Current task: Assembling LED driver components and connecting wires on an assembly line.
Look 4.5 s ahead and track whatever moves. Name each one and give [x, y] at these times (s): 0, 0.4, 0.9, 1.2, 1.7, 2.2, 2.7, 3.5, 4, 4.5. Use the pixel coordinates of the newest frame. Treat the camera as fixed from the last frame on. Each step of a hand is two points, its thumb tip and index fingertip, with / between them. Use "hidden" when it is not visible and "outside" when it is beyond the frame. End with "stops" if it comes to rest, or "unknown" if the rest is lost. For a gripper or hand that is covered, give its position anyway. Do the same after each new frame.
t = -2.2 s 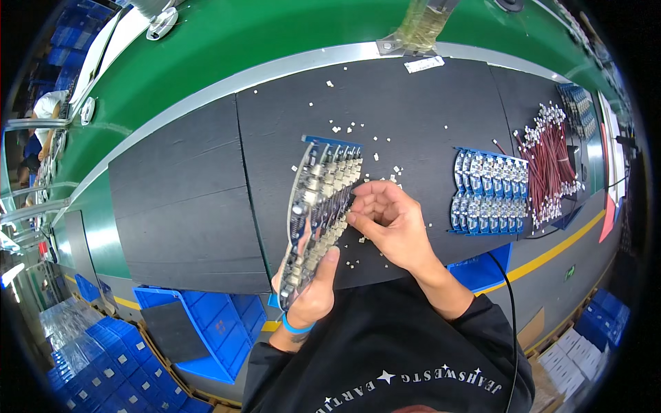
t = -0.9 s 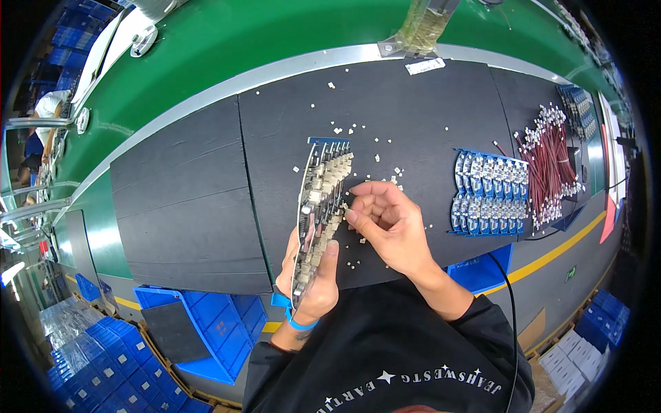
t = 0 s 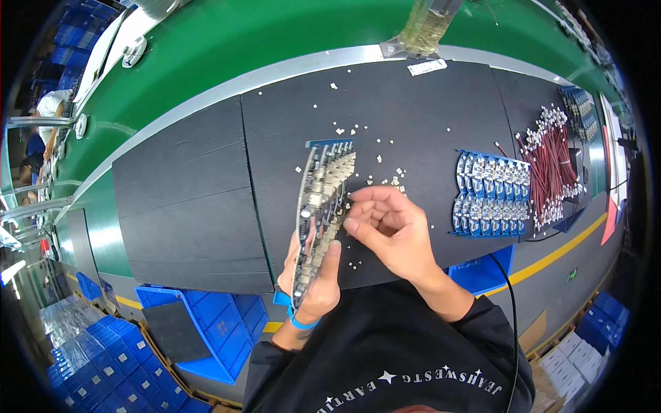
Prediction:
blue circuit board panel: [322, 217] [334, 218] [341, 216] [340, 213] [340, 209] [339, 205] [316, 208] [498, 196] [487, 190] [482, 163]
left hand: [332, 242]/[317, 223] [338, 245]/[329, 224] [340, 238]/[333, 211] [335, 236]/[331, 208] [335, 233]/[329, 205] [339, 229]/[328, 201] [317, 232]/[307, 202] [465, 255]/[479, 197] [466, 234]/[486, 203] [466, 200]/[477, 164]
right hand: [349, 225]/[354, 197] [344, 227]/[349, 196] [345, 235]/[347, 197] [344, 229]/[348, 193] [344, 228]/[347, 184] [351, 239]/[351, 192] [345, 243]/[341, 203] [536, 202]/[540, 185] [530, 199]/[532, 191] [596, 138]/[599, 149]

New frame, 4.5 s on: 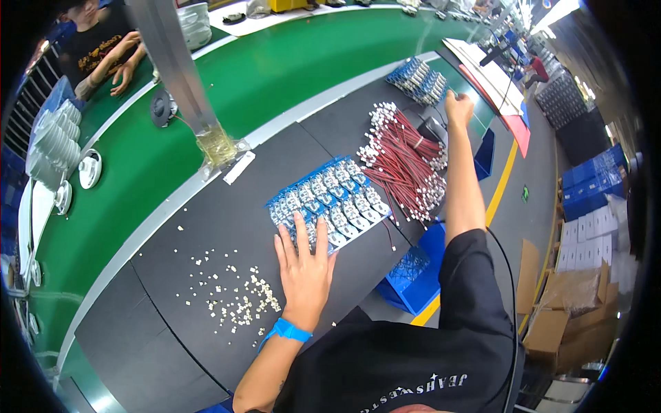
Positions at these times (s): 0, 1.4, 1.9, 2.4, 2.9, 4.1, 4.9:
blue circuit board panel: hidden [347, 162] [266, 201] [280, 199] [216, 302] [226, 316] [234, 309]
blue circuit board panel: hidden [330, 180] [258, 213] [251, 207] stops
left hand: [333, 254]/[321, 223] [347, 325]/[337, 293] [348, 335]/[347, 309] [277, 309]/[272, 299] [252, 336]/[227, 307] [240, 336]/[228, 324] [240, 334]/[224, 320]
right hand: [449, 90]/[460, 95] [404, 197]/[398, 175] [304, 192]/[304, 182] [319, 179]/[318, 170] [269, 275]/[269, 257] [236, 329]/[238, 326] [232, 333]/[234, 331]

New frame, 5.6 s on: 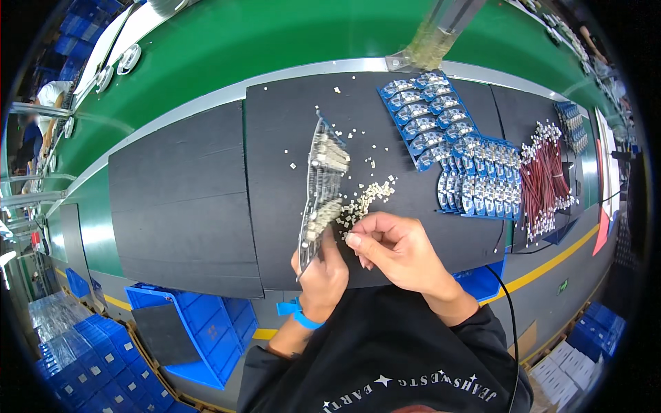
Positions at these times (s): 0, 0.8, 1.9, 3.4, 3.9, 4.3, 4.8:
blue circuit board panel: [321, 194] [321, 215] [310, 232] [352, 224] [337, 223] [284, 219] [296, 229]
left hand: [330, 234]/[323, 208] [333, 238]/[313, 209] [316, 243]/[298, 240] [341, 240]/[336, 226] [334, 241]/[328, 222] [283, 234]/[263, 222] [296, 244]/[281, 237]
right hand: [352, 243]/[350, 242] [330, 267]/[328, 262] [346, 203]/[346, 205] [372, 201]/[365, 203] [369, 204]/[361, 202] [348, 204]/[351, 198] [345, 199]/[351, 185]

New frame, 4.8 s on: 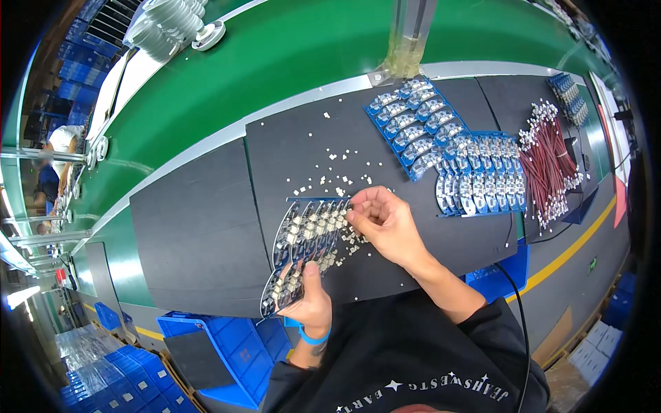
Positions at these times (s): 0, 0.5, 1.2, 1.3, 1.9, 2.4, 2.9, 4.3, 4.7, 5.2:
blue circuit board panel: [305, 250] [308, 253] [317, 258] [317, 258] [320, 258] [325, 258] [328, 256] [303, 240] [317, 243] [323, 243]
left hand: [306, 264]/[292, 259] [309, 266]/[296, 261] [321, 264]/[312, 262] [320, 264]/[311, 260] [323, 261]/[311, 256] [328, 261]/[315, 261] [328, 259]/[320, 253] [328, 273]/[290, 245] [332, 274]/[309, 249] [335, 265]/[321, 249]
right hand: [347, 217]/[352, 203] [350, 216]/[353, 201] [346, 219]/[348, 198] [345, 223]/[348, 199] [344, 225]/[346, 196] [342, 222]/[343, 190] [347, 221]/[346, 187] [345, 243]/[350, 217] [346, 238]/[351, 213] [344, 247]/[346, 218]

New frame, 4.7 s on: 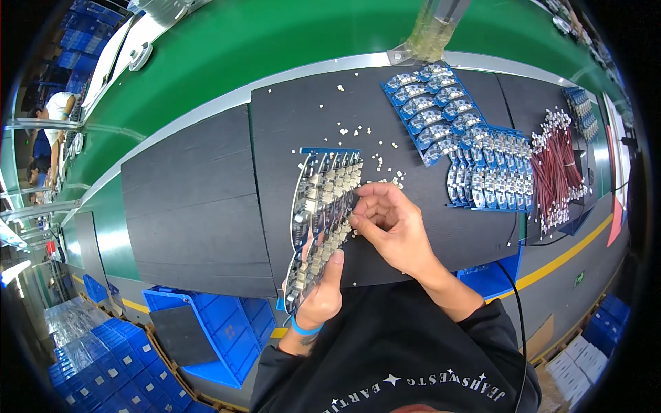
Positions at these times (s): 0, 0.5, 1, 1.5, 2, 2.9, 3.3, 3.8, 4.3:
blue circuit board panel: [321, 222] [328, 222] [335, 222] [334, 219] [332, 217] [336, 217] [334, 214] [302, 205] [353, 187]
left hand: [335, 256]/[311, 227] [338, 247]/[325, 229] [341, 247]/[333, 224] [337, 243]/[327, 219] [338, 244]/[327, 219] [333, 242]/[328, 213] [337, 243]/[326, 215] [322, 238]/[297, 213] [356, 251]/[327, 196]
right hand: [353, 219]/[360, 192] [350, 228]/[355, 197] [346, 234]/[350, 200] [347, 234]/[352, 196] [342, 232]/[345, 193] [348, 240]/[348, 199] [347, 251]/[348, 199] [352, 232]/[349, 194] [430, 191]/[426, 166]

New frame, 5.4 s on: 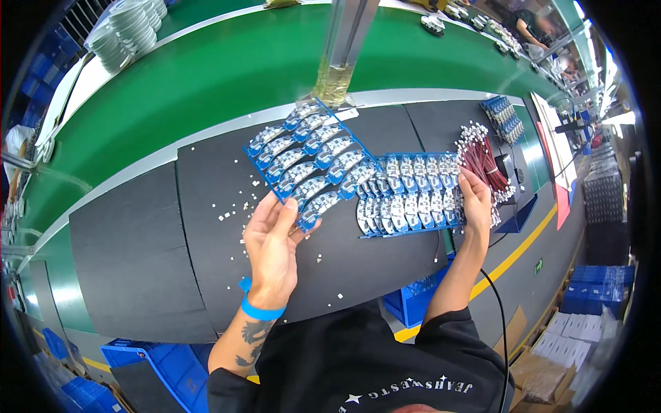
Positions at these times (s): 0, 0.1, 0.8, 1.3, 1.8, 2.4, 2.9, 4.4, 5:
blue circuit board panel: [312, 163] [298, 169] [218, 264] [243, 264] [240, 259] [257, 260] [259, 257] [245, 258] [204, 257]
left hand: [294, 201]/[292, 184] [281, 210]/[280, 191] [254, 299]/[212, 262] [269, 295]/[264, 275] [266, 285]/[260, 267] [266, 286]/[254, 265] [266, 287]/[256, 264] [274, 300]/[237, 263] [212, 276]/[192, 261]
right hand: [460, 176]/[456, 167] [458, 176]/[458, 168] [286, 283]/[292, 274] [280, 276]/[284, 271] [282, 269]/[284, 264] [266, 270]/[268, 266] [264, 278]/[263, 275] [252, 298]/[248, 293] [282, 254]/[282, 251]

